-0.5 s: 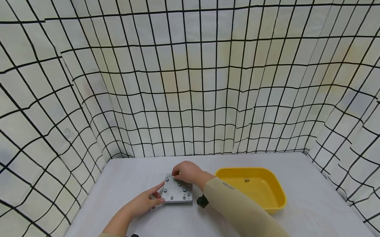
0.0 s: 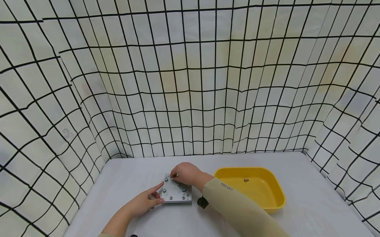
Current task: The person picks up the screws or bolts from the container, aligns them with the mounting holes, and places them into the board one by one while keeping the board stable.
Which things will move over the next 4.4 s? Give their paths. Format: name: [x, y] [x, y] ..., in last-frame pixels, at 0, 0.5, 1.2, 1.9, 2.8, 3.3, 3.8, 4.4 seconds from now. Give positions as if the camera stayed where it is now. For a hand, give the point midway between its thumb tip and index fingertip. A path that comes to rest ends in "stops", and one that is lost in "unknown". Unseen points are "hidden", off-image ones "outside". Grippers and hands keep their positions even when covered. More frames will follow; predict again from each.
right hand: [165, 179] [166, 178] [166, 178] [182, 169] [237, 170] [237, 178] stops

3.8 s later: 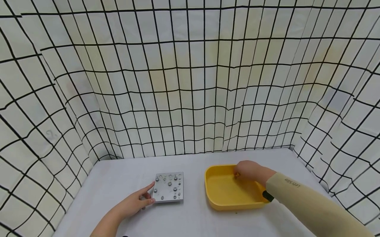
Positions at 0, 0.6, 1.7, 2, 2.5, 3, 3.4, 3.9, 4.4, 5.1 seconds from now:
small silver screw: hidden hidden [234, 176] [232, 175] [206, 175] [182, 178] [177, 181] [179, 182] stops
right hand: [229, 177] [229, 176] [226, 174] [224, 172] [199, 173] [176, 177] [170, 182] [172, 180] [174, 182] [173, 184]

